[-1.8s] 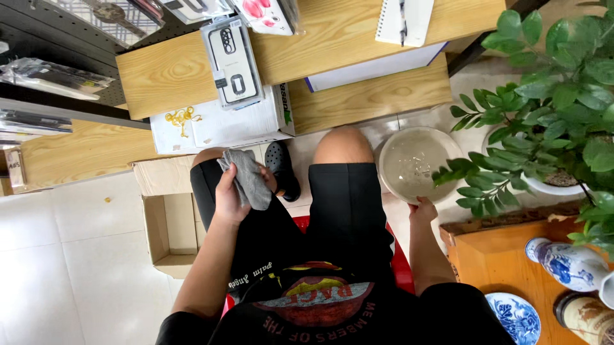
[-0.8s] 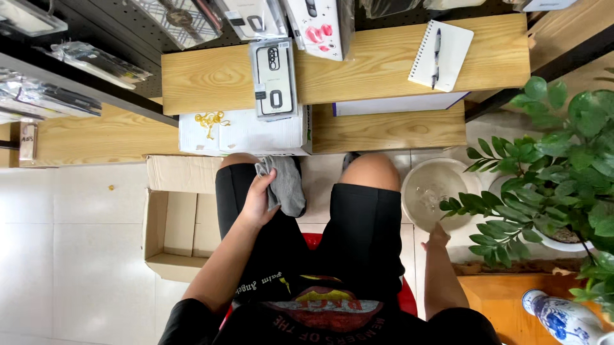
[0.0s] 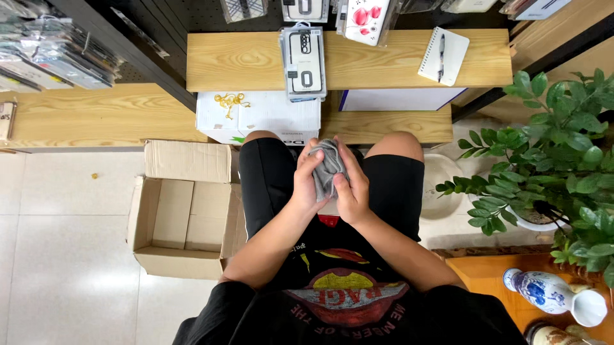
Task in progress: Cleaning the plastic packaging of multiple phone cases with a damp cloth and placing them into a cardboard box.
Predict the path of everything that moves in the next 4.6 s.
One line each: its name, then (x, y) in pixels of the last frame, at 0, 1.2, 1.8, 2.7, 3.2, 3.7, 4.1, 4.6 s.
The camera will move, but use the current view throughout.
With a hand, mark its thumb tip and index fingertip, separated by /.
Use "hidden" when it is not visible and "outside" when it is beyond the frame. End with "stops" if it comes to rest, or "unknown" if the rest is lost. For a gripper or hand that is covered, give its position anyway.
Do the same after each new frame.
gray cloth: (327, 169) (351, 166) (336, 180) hidden hidden (356, 69) (337, 138) (329, 150)
left hand: (324, 152)/(320, 156) (300, 144)/(305, 138) (270, 139)/(305, 140) unknown
right hand: (338, 172)/(340, 145) (409, 131)/(401, 126) (409, 134)/(367, 142) unknown

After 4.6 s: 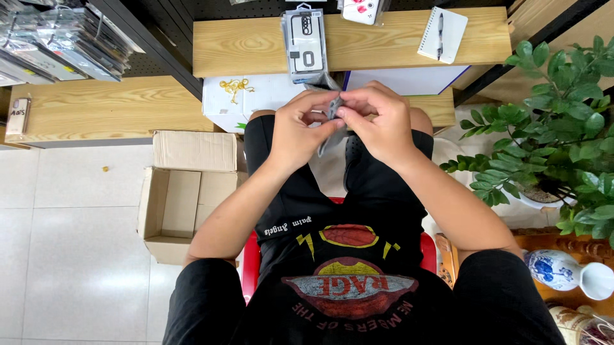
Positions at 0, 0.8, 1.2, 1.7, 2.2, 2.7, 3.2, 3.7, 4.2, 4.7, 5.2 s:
gray cloth: (332, 117) (330, 140) (358, 122) (363, 111) (363, 99) (361, 100) (363, 101) (364, 103) (363, 103) (364, 101) (367, 53)
stack of packaged phone cases: (306, 44) (306, 44) (306, 44) (306, 44) (306, 44) (302, 37) (298, 34) (302, 33) (304, 37) (299, 71) (286, 93)
packaged black-rimmed clear phone case: (306, 42) (306, 42) (306, 42) (306, 42) (306, 42) (303, 39) (298, 36) (302, 34) (302, 38) (287, 79) (276, 101)
left hand: (342, 122)/(335, 92) (311, 111)/(310, 108) (308, 104)/(309, 98) (320, 117)/(319, 107) (283, 59)/(275, 70) (288, 62)/(281, 69) (285, 58)/(278, 67) (294, 55)/(294, 64) (294, 61)/(294, 72) (276, 118)/(291, 108) (268, 139)/(281, 122)
right hand: (342, 108)/(343, 92) (356, 130)/(341, 126) (372, 108)/(362, 111) (385, 97)/(371, 95) (386, 82)/(376, 87) (380, 81)/(371, 87) (384, 84)/(374, 89) (383, 85)/(374, 89) (381, 84)/(373, 88) (373, 85)/(375, 85) (378, 48)/(392, 39)

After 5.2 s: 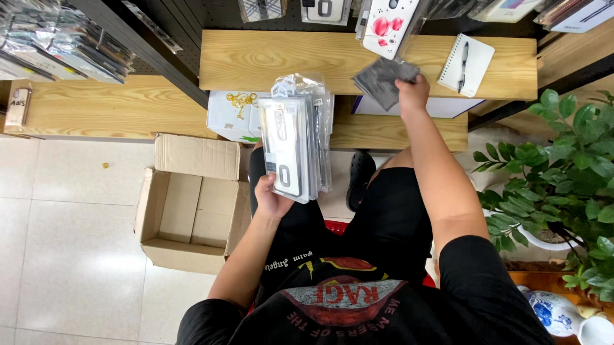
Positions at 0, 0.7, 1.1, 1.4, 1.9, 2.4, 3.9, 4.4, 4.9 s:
gray cloth: (383, 81) (394, 70) (394, 70) (394, 70) (394, 70) (394, 70) hidden hidden hidden
open brown cardboard box: (195, 205) (195, 205) (187, 203) (194, 206) (168, 214) (150, 198) (306, 116) (309, 136) (310, 134)
stack of packaged phone cases: (296, 142) (322, 143) (367, 133) (361, 136) (355, 135) (372, 132) (492, 160) (494, 159) (486, 166)
packaged black-rimmed clear phone case: (284, 146) (325, 143) (376, 133) (369, 137) (364, 137) (381, 134) (497, 167) (499, 169) (491, 173)
left hand: (273, 174)/(288, 155) (297, 188)/(285, 152) (242, 210)/(221, 206) (239, 220)/(237, 216) (177, 239)/(174, 235) (136, 288)/(157, 278) (294, 179)/(306, 177) (295, 218)/(304, 214) (300, 197)/(312, 192)
right hand: (395, 77)/(411, 69) (323, 160)/(327, 131) (376, 147)/(366, 134) (370, 151)/(362, 139) (364, 154)/(356, 144) (380, 153)/(371, 134) (484, 179)/(478, 175) (481, 191)/(472, 183) (475, 194)/(466, 184)

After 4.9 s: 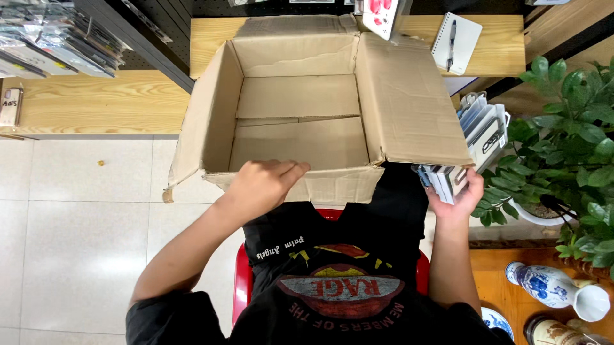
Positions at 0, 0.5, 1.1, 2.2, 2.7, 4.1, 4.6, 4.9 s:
open brown cardboard box: (301, 115) (300, 95) (316, 95) (326, 77) stops
stack of packaged phone cases: (478, 142) (476, 147) (477, 163) (421, 148) (402, 146) (306, 148) (309, 148) (300, 143)
packaged black-rimmed clear phone case: (483, 149) (481, 154) (488, 170) (432, 154) (411, 152) (395, 146) (348, 161) (381, 146)
left hand: (294, 177)/(306, 171) (300, 164)/(308, 161) (327, 157)/(335, 151) (303, 201)/(300, 197) (280, 217)/(270, 201) (300, 164)/(266, 134) (311, 167)/(264, 137) (292, 159)/(261, 134)
right hand: (468, 170)/(459, 161) (466, 170)/(460, 162) (483, 178)/(478, 168) (427, 174)/(423, 147) (402, 165)/(410, 134) (392, 170)/(406, 149) (355, 177)/(363, 162) (381, 165)/(389, 147)

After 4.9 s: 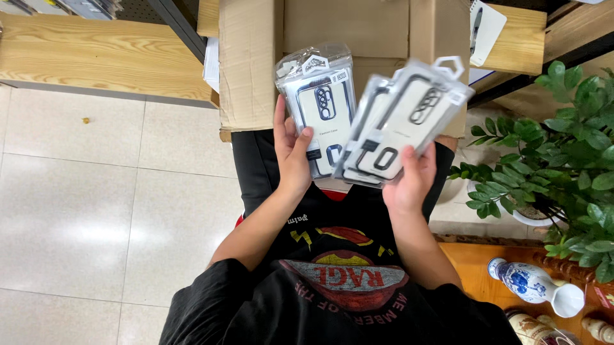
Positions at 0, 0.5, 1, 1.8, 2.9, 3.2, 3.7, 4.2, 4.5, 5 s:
gray cloth: hidden hidden hidden hidden hidden hidden hidden (480, 178) (417, 183) (363, 179)
stack of packaged phone cases: (319, 113) (327, 123) (335, 125) (364, 131) (395, 54) (394, 49) (390, 58) (344, 134) (297, 176) (244, 200)
packaged black-rimmed clear phone case: (408, 123) (385, 133) (404, 129) (367, 136) (299, 117) (299, 119) (318, 121) (330, 142) (295, 170) (267, 191)
left hand: (309, 129)/(278, 99) (323, 135)/(280, 104) (327, 135)/(278, 101) (348, 164)/(312, 106) (301, 131)/(299, 103) (299, 133)/(297, 103) (319, 133)/(311, 100) (327, 158)/(302, 111) (295, 183)/(260, 141) (268, 204)/(228, 174)
right hand: (407, 142)/(415, 125) (379, 151)/(389, 131) (398, 147)/(407, 120) (366, 151)/(381, 124) (458, 72)/(458, 72) (464, 79)/(464, 76) (470, 113)/(471, 108) (516, 175)/(514, 165) (441, 166)/(444, 156) (365, 175)/(373, 154)

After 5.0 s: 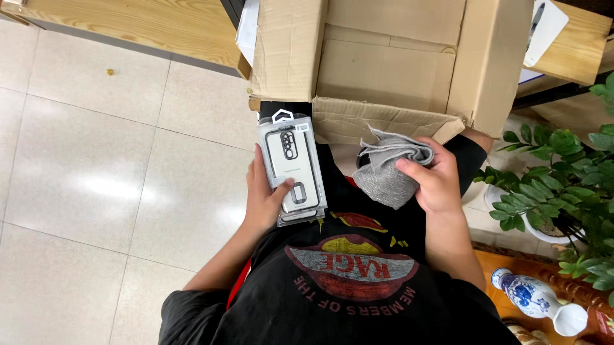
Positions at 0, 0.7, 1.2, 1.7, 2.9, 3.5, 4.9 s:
gray cloth: (391, 170) (383, 181) (351, 190) (364, 178) (417, 161) (430, 131) (430, 112)
stack of packaged phone cases: (293, 170) (281, 160) (294, 173) stops
packaged black-rimmed clear phone case: (292, 168) (309, 176) (313, 178) (306, 167) (343, 170) (349, 143) (357, 128)
left hand: (291, 181)/(254, 146) (286, 189)/(280, 163) (299, 191)/(287, 167) (296, 169)/(291, 133) (307, 177)/(379, 122) (313, 124)/(367, 95) (326, 97)/(374, 87)
right hand: (395, 166)/(407, 146) (392, 152)/(393, 155) (332, 169)/(340, 158) (367, 156)/(367, 153) (400, 164)/(400, 111) (432, 157)/(432, 154) (409, 143)/(427, 106)

